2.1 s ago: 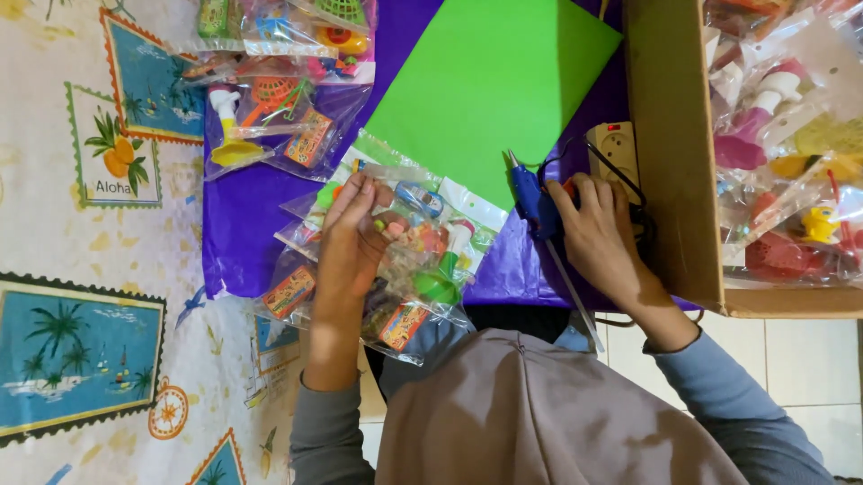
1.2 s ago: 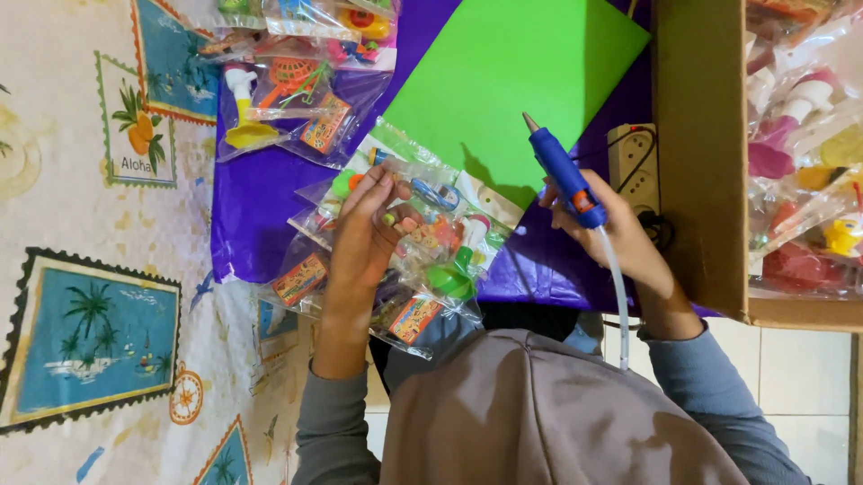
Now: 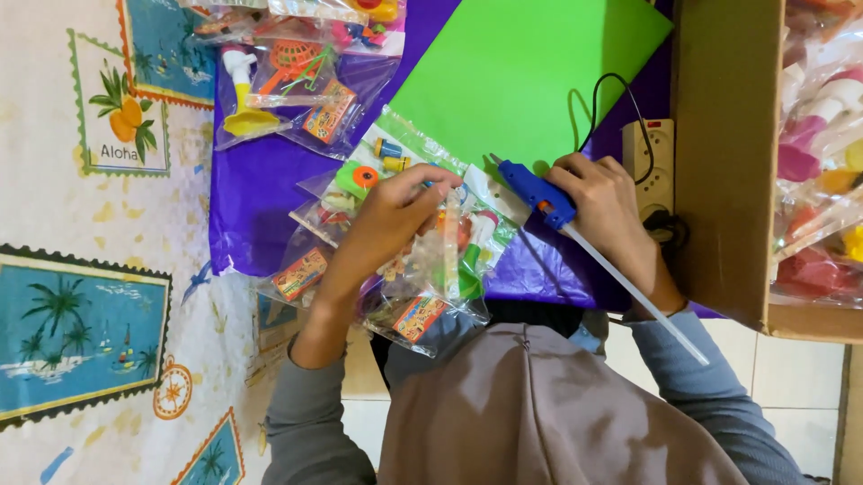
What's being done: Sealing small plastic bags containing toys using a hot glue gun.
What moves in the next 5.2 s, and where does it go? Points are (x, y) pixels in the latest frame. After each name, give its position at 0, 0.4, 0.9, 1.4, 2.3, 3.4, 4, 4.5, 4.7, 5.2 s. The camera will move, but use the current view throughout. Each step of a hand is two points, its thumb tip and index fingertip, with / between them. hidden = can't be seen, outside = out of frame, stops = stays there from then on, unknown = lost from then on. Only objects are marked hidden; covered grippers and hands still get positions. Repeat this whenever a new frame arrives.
blue hot glue gun: (537, 194) (532, 195) (532, 190) (533, 190) (533, 192) (536, 186) (537, 184) (540, 186) (542, 185) (540, 170)
clear toy bag with blue car: (438, 226) (449, 225) (451, 227) stops
left hand: (439, 189)/(457, 183) (473, 182)/(468, 196) (470, 191)/(464, 201) (473, 189)/(464, 199) stops

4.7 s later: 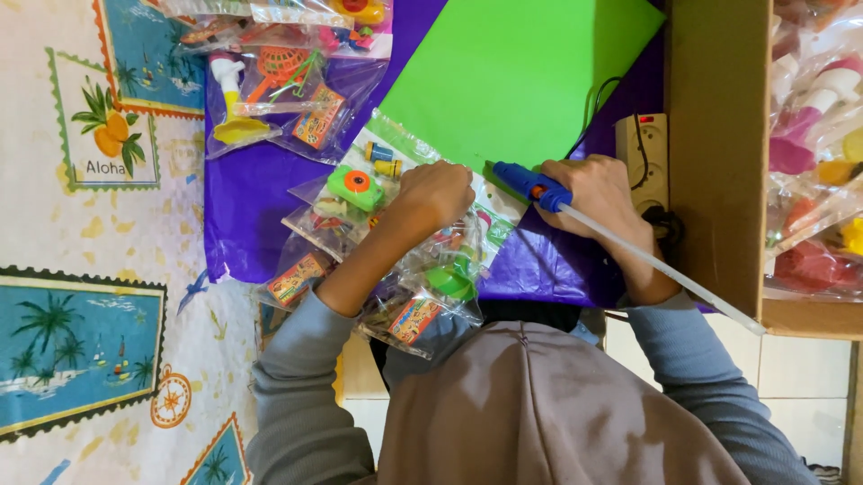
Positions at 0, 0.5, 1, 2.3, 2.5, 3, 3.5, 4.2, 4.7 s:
blue hot glue gun: (533, 186) (530, 171) (557, 177) (527, 171) (526, 170) (526, 168) (548, 164) (562, 162) (556, 161)
clear toy bag with blue car: (446, 228) (448, 226) (446, 201) (444, 205) (445, 204) (446, 203) (450, 199) stops
left hand: (465, 191)/(464, 199) (468, 192)/(461, 203) (465, 163)/(465, 159) (466, 169)/(465, 160) (466, 167)/(465, 160) (470, 170)/(471, 161) (469, 160)/(469, 158) (474, 162)/(472, 159) (467, 157)/(471, 163)
right hand: (546, 205)/(555, 187) (545, 194)/(548, 183) (538, 207)/(550, 190) (520, 195)/(528, 177) (522, 195)/(528, 178) (525, 196)/(527, 178) (534, 185)/(542, 174) (540, 180)/(542, 169) (538, 179)/(535, 163)

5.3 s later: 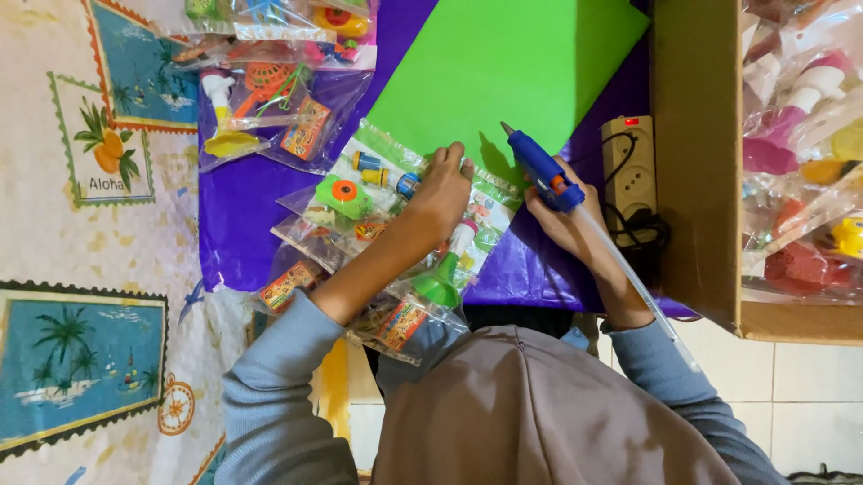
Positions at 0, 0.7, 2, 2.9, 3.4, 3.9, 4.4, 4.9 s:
blue hot glue gun: (545, 170) (550, 168) (595, 199) (534, 183) (582, 181) (559, 184) (555, 178) (552, 167)
left hand: (466, 171)/(467, 173) (461, 179)/(468, 171) (479, 188)/(473, 187) (463, 197)/(458, 168) (459, 195)/(457, 167) (486, 207)/(476, 176) (503, 226)/(477, 181) (495, 217)/(474, 192)
right hand: (526, 187)/(524, 173) (529, 192)/(534, 176) (569, 213)/(581, 212) (506, 200)/(517, 186) (555, 192)/(534, 181) (533, 199)/(539, 194) (529, 189)/(520, 190) (522, 179)/(515, 182)

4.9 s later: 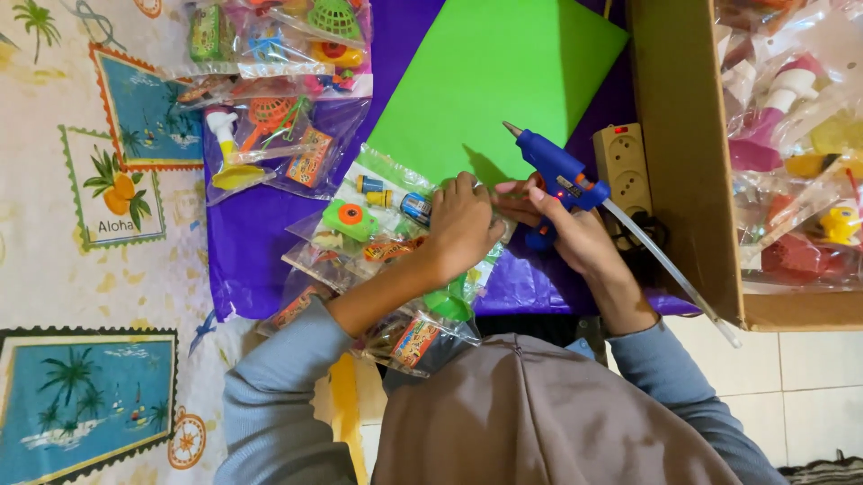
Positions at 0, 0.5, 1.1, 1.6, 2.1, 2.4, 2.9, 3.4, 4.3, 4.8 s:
blue hot glue gun: (560, 171) (560, 210) (531, 211) (526, 208) (526, 206) (528, 208) (530, 207) (531, 208) (566, 197) (586, 203)
clear toy bag with blue car: (446, 226) (439, 228) (434, 219) (433, 216) (433, 215) (434, 215) (435, 214) (435, 215) (445, 221) (450, 222)
left hand: (504, 223)/(482, 199) (476, 196)/(470, 199) (470, 176)/(468, 190) (472, 173)/(471, 186) (474, 174)/(470, 188) (474, 175)/(470, 189) (475, 176)/(469, 190) (475, 177)/(470, 189) (488, 194)/(482, 192) (516, 232)/(487, 190)
right hand: (531, 185)/(524, 187) (532, 223)/(520, 240) (515, 230)/(520, 238) (510, 224)/(517, 230) (509, 223)/(521, 224) (510, 224)/(525, 229) (510, 222)/(527, 233) (513, 225)/(533, 234) (544, 217)/(590, 228) (568, 218)/(583, 226)

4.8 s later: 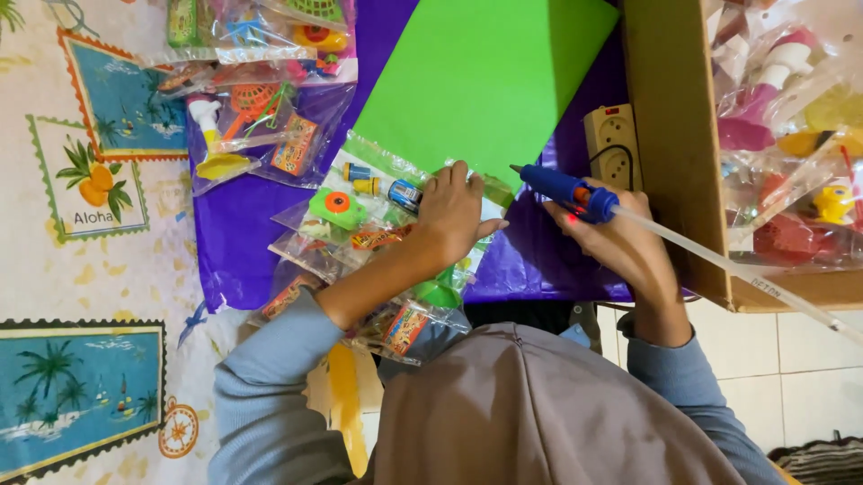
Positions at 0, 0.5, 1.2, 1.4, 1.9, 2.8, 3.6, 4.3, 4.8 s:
blue hot glue gun: (569, 193) (562, 187) (544, 175) (532, 177) (528, 170) (537, 168) (578, 212) (542, 209) (538, 206)
left hand: (503, 223)/(474, 181) (502, 230)/(473, 181) (503, 243)/(474, 191) (495, 241)/(471, 202) (486, 235)/(476, 192) (505, 239)/(495, 204) (494, 196)/(492, 183) (484, 183)/(490, 182) (483, 184)/(488, 182)
right hand: (551, 208)/(566, 216) (539, 197)/(549, 203) (515, 194)/(522, 169) (511, 195)/(516, 170) (506, 189)/(514, 172) (508, 185)/(514, 169) (553, 227)/(568, 227) (525, 226)/(541, 231) (522, 225)/(542, 231)

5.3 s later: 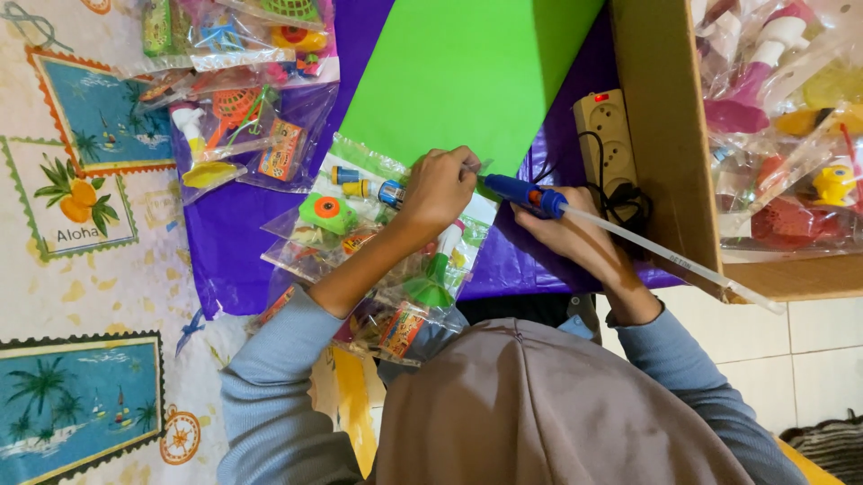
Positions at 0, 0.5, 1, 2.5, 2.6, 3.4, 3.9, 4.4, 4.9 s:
blue hot glue gun: (526, 195) (529, 196) (530, 197) (566, 190) (564, 192) (564, 204) (566, 207) (566, 205) (545, 206)
left hand: (470, 176)/(476, 174) (469, 176)/(475, 173) (470, 176)/(474, 173) (483, 192)/(487, 186) (483, 191)/(485, 189) (491, 194)/(489, 183) (486, 191)/(486, 177) (487, 177)/(487, 184) (482, 180)/(478, 181)
right hand: (513, 214)/(533, 225) (517, 218)/(538, 228) (519, 217)/(543, 229) (548, 213)/(572, 210) (544, 212)/(570, 211) (548, 223)/(565, 225) (549, 223)/(563, 225) (550, 224)/(562, 221) (530, 225)/(549, 226)

